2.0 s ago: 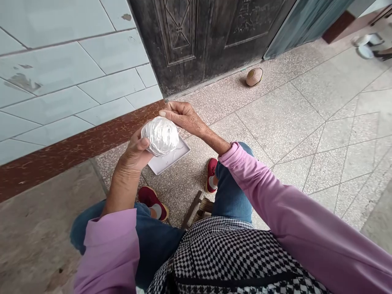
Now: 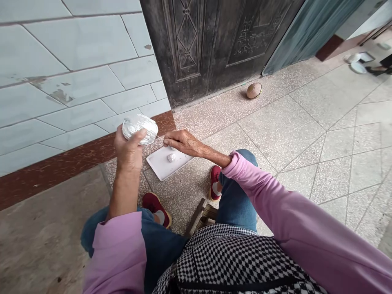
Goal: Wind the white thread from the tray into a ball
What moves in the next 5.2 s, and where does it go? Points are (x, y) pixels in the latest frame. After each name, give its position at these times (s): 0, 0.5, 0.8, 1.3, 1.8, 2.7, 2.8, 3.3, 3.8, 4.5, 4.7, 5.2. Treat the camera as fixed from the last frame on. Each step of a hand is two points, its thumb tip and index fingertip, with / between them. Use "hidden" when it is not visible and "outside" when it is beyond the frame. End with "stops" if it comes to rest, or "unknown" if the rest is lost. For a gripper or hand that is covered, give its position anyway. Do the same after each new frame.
large ball of white thread: (140, 129) (170, 144) (169, 145) (147, 130) (146, 131) (146, 133) (138, 132) (136, 133) (150, 137) (169, 143) (158, 138) (150, 136)
left hand: (147, 129)/(133, 122) (169, 144)/(169, 137) (165, 145)/(168, 133) (147, 127)/(142, 123) unknown
right hand: (160, 141)/(167, 148) (161, 127)/(181, 134) (157, 123)/(178, 129) (161, 137)/(168, 143) (158, 126)/(177, 133) (176, 129)/(185, 129) (183, 136)/(182, 133) (151, 143)/(156, 147) (152, 130)/(175, 136) (152, 118)/(171, 128) (153, 118)/(167, 129) (153, 152)/(160, 141)

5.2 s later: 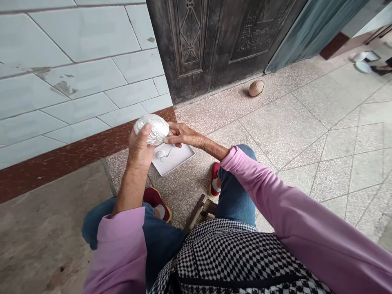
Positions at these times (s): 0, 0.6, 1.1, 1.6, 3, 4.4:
large ball of white thread: (152, 129) (155, 126) (155, 128) (173, 140) (149, 128) (165, 131)
left hand: (155, 124)/(153, 121) (154, 125)/(154, 118) (165, 127)/(151, 121) (176, 146)/(176, 133) (142, 121)/(147, 125) (153, 125)/(163, 120)
right hand: (154, 146)/(161, 135) (152, 127)/(172, 135) (161, 128)/(171, 135) (160, 121)/(180, 124) (164, 135)/(169, 142) (155, 106)/(171, 118)

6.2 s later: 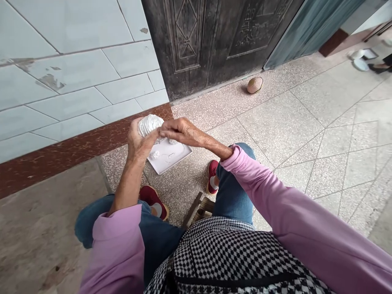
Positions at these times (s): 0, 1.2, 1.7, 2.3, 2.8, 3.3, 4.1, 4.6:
large ball of white thread: hidden (139, 123) (166, 137) (155, 127) (134, 123) (139, 126) (145, 130) (138, 109)
right hand: (158, 135)/(167, 141) (155, 141)/(166, 145) (157, 119)/(179, 126) (152, 112)/(169, 121) (160, 135)/(166, 140) (158, 126)/(166, 133) (129, 106)/(153, 111) (147, 108)/(161, 114)

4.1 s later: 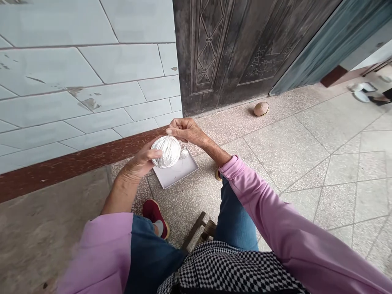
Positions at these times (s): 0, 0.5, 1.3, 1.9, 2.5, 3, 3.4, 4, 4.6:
large ball of white thread: (166, 151) (163, 132) (166, 143) (169, 147) (163, 135) (163, 145) (166, 144) (161, 137) (159, 140)
left hand: (162, 150)/(170, 137) (156, 125)/(162, 125) (171, 139)/(163, 134) (157, 136)/(174, 136) (150, 122)/(161, 127) (168, 141)/(166, 135) (168, 140)/(168, 131) (160, 133)/(162, 131) (168, 145)/(156, 135)
right hand: (158, 131)/(174, 133) (168, 129)/(180, 135) (160, 138)/(180, 139) (164, 124)/(178, 132) (160, 142)/(170, 143) (173, 121)/(183, 130) (166, 126)/(175, 132) unknown

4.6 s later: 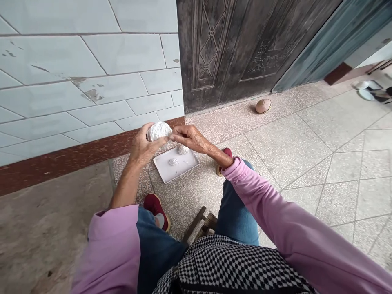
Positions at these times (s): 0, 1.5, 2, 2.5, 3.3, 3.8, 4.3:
large ball of white thread: (159, 132) (153, 126) (165, 133) (176, 140) (147, 129) (140, 132) (160, 136)
left hand: (168, 137)/(156, 128) (141, 119)/(148, 122) unknown
right hand: (161, 138)/(179, 142) (160, 136)/(172, 143) (169, 138)/(181, 142) (164, 127)/(183, 128) (157, 152)/(163, 156) (166, 157)/(172, 159) (156, 141)/(174, 145)

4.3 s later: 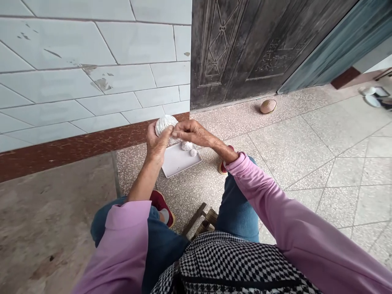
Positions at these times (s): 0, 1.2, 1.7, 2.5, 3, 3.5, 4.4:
large ball of white thread: (167, 128) (172, 124) (173, 129) (167, 122) (171, 130) (185, 132) (159, 120)
left hand: (174, 125)/(165, 122) (170, 119)/(169, 114) (175, 131)/(164, 124) (159, 115)/(165, 112) (176, 129)/(170, 123) (181, 127)/(186, 119) (159, 116)/(158, 117)
right hand: (163, 133)/(181, 138) (180, 121)/(181, 127) (175, 130)/(183, 136) (177, 129)/(182, 135) (171, 124)/(191, 131) (173, 107)/(189, 117) (170, 141)/(179, 148)

